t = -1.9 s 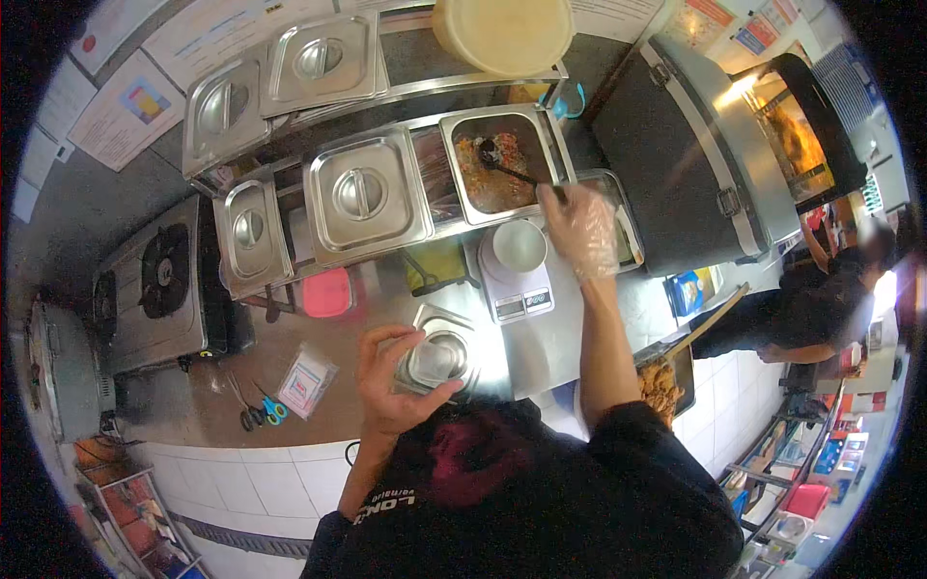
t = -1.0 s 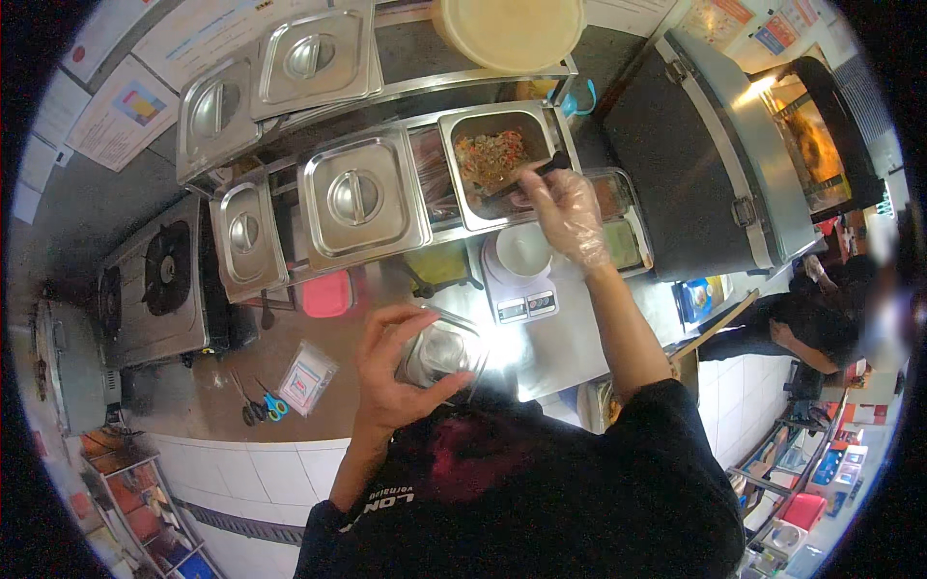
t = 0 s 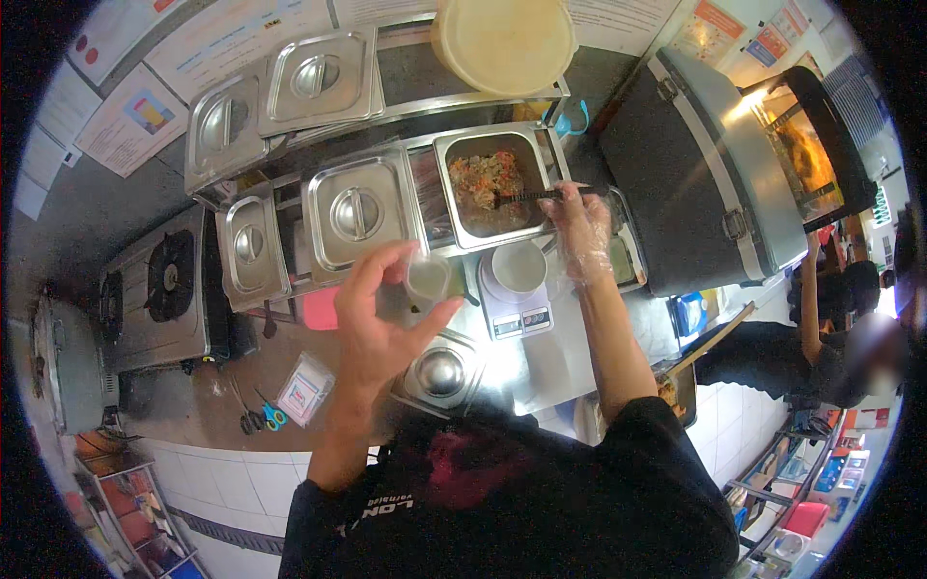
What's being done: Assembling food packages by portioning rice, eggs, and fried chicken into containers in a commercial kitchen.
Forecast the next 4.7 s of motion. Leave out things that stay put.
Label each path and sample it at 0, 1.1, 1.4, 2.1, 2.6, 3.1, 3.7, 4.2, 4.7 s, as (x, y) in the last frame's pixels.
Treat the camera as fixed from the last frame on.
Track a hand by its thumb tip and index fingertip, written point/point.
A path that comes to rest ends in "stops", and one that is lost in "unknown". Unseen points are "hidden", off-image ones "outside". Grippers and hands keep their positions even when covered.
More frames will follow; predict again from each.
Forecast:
black ladle: (539, 195) (511, 121) (496, 101) (473, 123) (493, 102) (534, 200) hidden hidden (526, 207)
small clear plastic bag: (427, 279) (504, 179) (494, 177) (490, 179) (484, 175) (466, 159) (491, 167) (516, 161) (560, 276)
left hand: (451, 303)/(416, 245) (511, 205)/(498, 159) (511, 198)/(494, 160) (514, 201)/(500, 171) (512, 206)/(494, 175) (488, 176)/(474, 133) (502, 180)/(481, 125) (489, 215)/(460, 147) (530, 379)/(523, 355)
right hand: (569, 185)/(560, 193) (508, 102)/(530, 110) (483, 87)/(508, 91) (464, 127)/(485, 120) (479, 93)/(503, 89) (557, 180)/(557, 200) (521, 164)/(536, 178) (527, 155)/(533, 165) (577, 273)/(586, 285)

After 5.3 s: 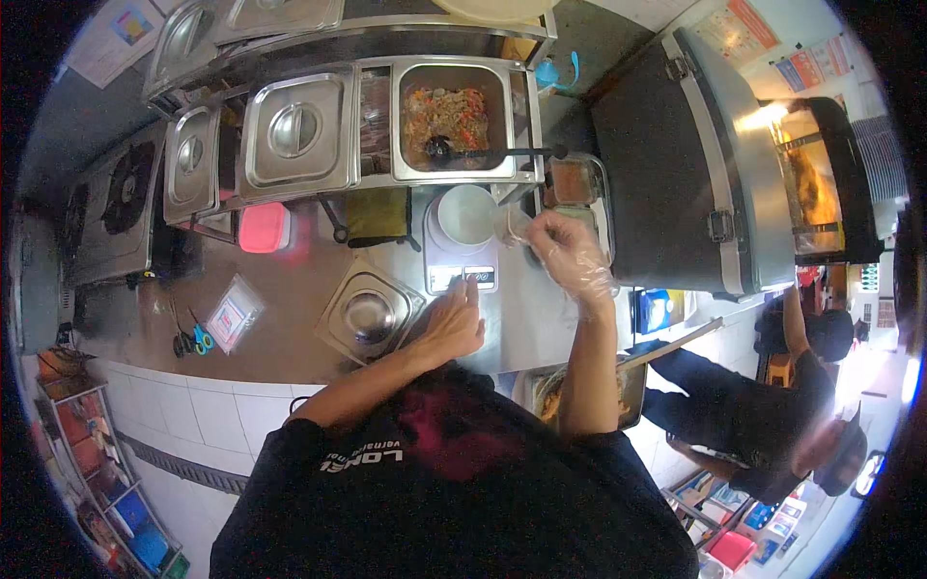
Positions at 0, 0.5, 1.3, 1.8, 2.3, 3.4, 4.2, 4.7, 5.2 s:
black ladle: (492, 152) (492, 152) (492, 152) (492, 152) (492, 152) (492, 152) (475, 153) (471, 166) (507, 152)
small clear plastic bag: (517, 232) (487, 220) (474, 218) (460, 229) (466, 224) (430, 259) (418, 261) (375, 206) (377, 184)
left hand: (479, 320)/(469, 275) (270, 403)/(278, 412) (313, 439)/(319, 440) (233, 380)/(234, 375) (413, 295)/(398, 265) (451, 276)/(422, 231) (444, 282)/(404, 230) (407, 222)/(361, 176) (403, 202)/(359, 153)
right hand: (532, 229)/(531, 238) (496, 219)/(503, 220) (488, 217)/(498, 213) (500, 233)/(507, 231) (475, 228)/(486, 221) (549, 160)/(570, 162) (486, 141)/(481, 146) (476, 161)/(472, 159) (534, 140)/(520, 143)

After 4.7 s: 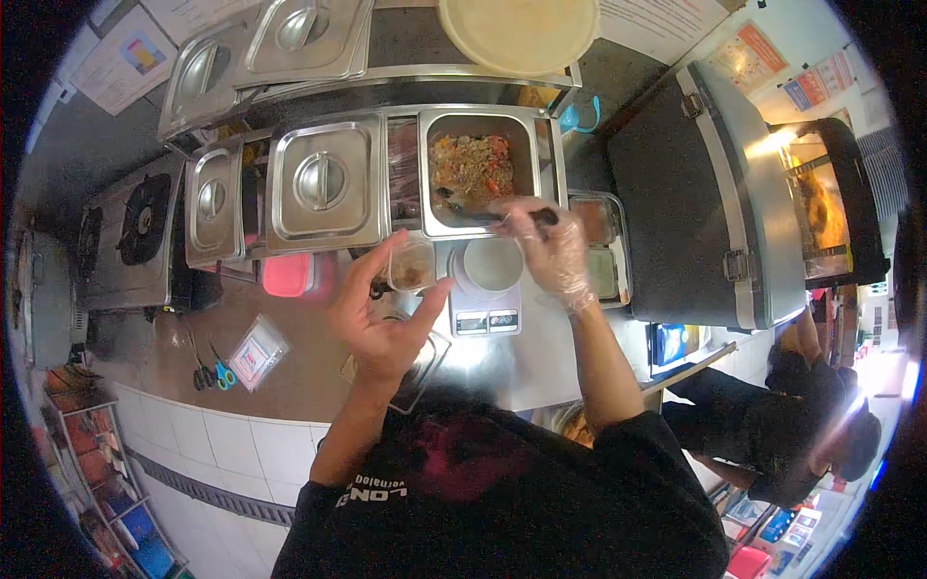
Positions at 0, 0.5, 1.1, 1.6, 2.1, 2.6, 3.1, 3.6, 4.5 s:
black ladle: (498, 216) (532, 200) (539, 196) (565, 179) (528, 225) (528, 226) (531, 228) (588, 193) (514, 210)
small clear plastic bag: (411, 268) (413, 246) (421, 241) (442, 194) (457, 184) (462, 184) (469, 186) (461, 189) (498, 282)
left hand: (443, 283)/(396, 238) (439, 265)/(395, 216) (448, 257)/(406, 213) (460, 202)/(428, 170) (479, 188)/(444, 149) (483, 190)/(449, 150) (491, 194)/(455, 154) (478, 197)/(443, 164) (510, 281)/(492, 251)
right hand: (507, 218)/(501, 213) (561, 194)/(547, 195) (574, 187)/(559, 191) (627, 185)/(606, 183) (554, 259)/(550, 243) (543, 277)/(539, 258) (542, 284)/(539, 267) (643, 229)/(617, 210) (502, 308)/(510, 269)

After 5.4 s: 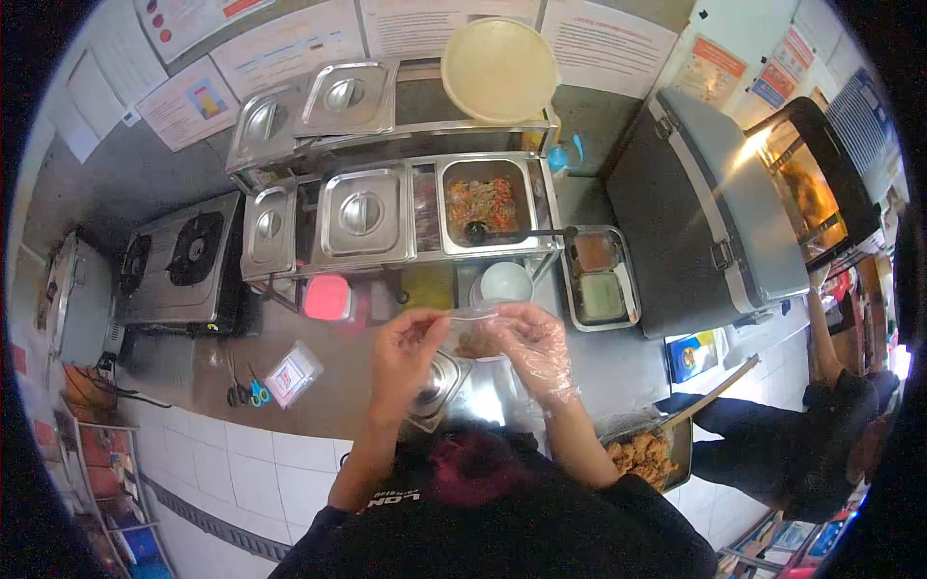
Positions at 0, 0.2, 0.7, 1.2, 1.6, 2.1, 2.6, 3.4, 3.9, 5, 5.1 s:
small clear plastic bag: (474, 333) (465, 354) (484, 407) (483, 387) stops
small clear plastic bag: hidden hidden hidden hidden hidden hidden hidden (349, 356) (352, 362) (396, 390) (403, 390)
left hand: (447, 327)/(441, 311) (449, 340)/(446, 336) (457, 405)/(455, 403) (348, 345)/(334, 348) (303, 369)/(300, 361) (299, 370)/(297, 371) (288, 353)/(295, 342) (313, 347)/(306, 341) (353, 364)/(361, 359) (387, 383)/(389, 379) (394, 386)/(395, 382)
right hand: (494, 325)/(492, 312) (487, 343)/(488, 337) (497, 415)/(497, 410) (498, 365)/(500, 345) (354, 371)/(354, 358) (337, 386)/(339, 379) (369, 379)/(375, 376) (351, 362)/(355, 355) (368, 378)/(363, 358) (397, 390)/(403, 387) (401, 390)/(403, 391)

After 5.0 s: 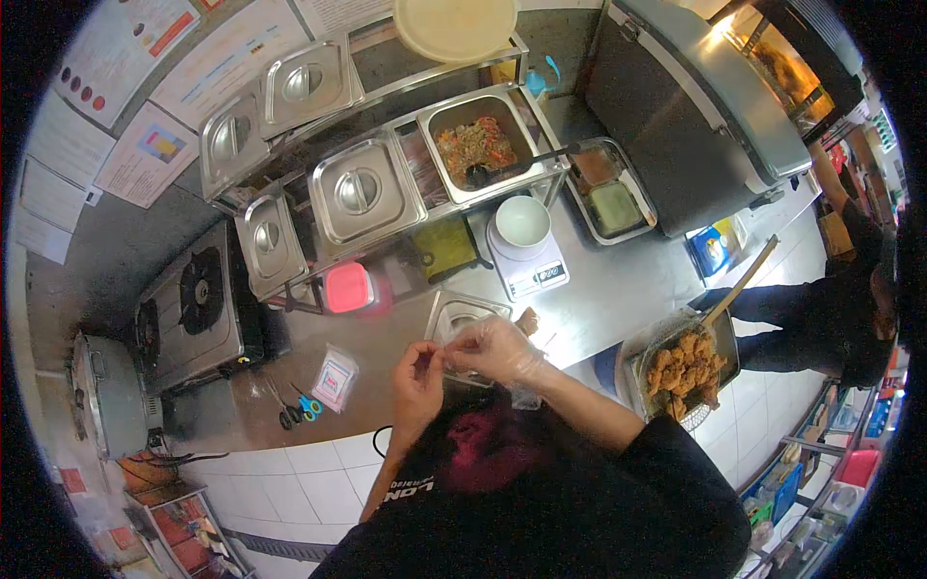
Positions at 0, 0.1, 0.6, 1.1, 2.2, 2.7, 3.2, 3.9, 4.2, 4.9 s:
black ladle: (523, 162) (523, 162) (523, 162) (523, 162) (523, 162) (523, 162) (488, 140) (502, 138) (522, 132) (516, 82)
small clear plastic bag: (448, 358) (454, 356) (433, 348) (454, 337) (454, 343) (462, 327) (491, 316) (447, 276) (446, 213) (474, 151)
left hand: (436, 354)/(437, 349) (444, 354)/(444, 350) (437, 366)/(432, 363) (470, 332)/(452, 328) (479, 343)/(459, 310) (489, 341)/(459, 292) (512, 339)/(487, 275) (484, 281)/(440, 231) (474, 222)/(432, 179) (493, 161)/(469, 120)
right hand: (450, 357)/(454, 352) (454, 356)/(455, 356) (443, 351)/(448, 339) (456, 335)/(467, 328) (452, 370)/(453, 324) (571, 170)/(601, 165) (494, 142)/(499, 144) (498, 125)/(500, 144) (533, 108)/(527, 123) (514, 62)/(513, 73)

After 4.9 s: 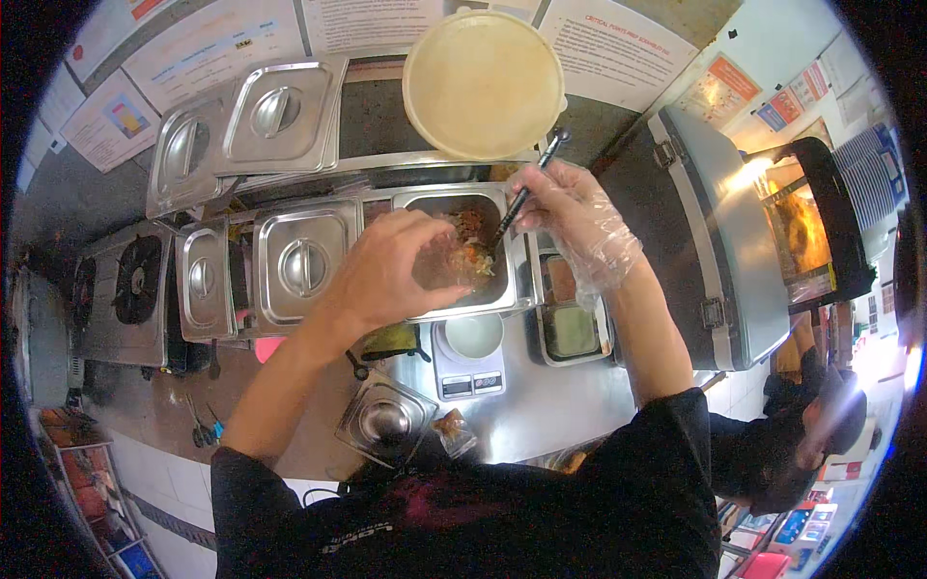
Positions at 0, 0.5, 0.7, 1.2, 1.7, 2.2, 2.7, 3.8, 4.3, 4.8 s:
black ladle: (519, 200) (454, 195) (444, 198) (572, 220) (506, 281) stops
small clear plastic bag: (442, 265) (454, 268) (454, 268) (434, 264) (494, 383) (456, 349) (462, 341) (426, 451) (295, 421) (299, 418)
square steel pan lid: (385, 420) (385, 420) (385, 420) (385, 420) (385, 420) (385, 420) (385, 420) (385, 420) (389, 411) (395, 447)
left hand: (460, 289)/(447, 230) (471, 297)/(459, 252) (471, 296)/(457, 249) (459, 288)/(437, 235) (507, 397)/(491, 359) (478, 355)/(452, 329) (416, 349)/(419, 330) (417, 447)/(416, 442) (298, 429)/(297, 426) (294, 428)/(292, 420)
right hand: (526, 174)/(519, 184) (445, 194)/(471, 194) (434, 197)/(464, 200) (600, 191)/(580, 215) (592, 325)/(614, 305) (550, 401)/(553, 392) (529, 384)/(532, 372) (440, 452)/(439, 445) (410, 449)/(423, 449) (442, 475)/(450, 467)

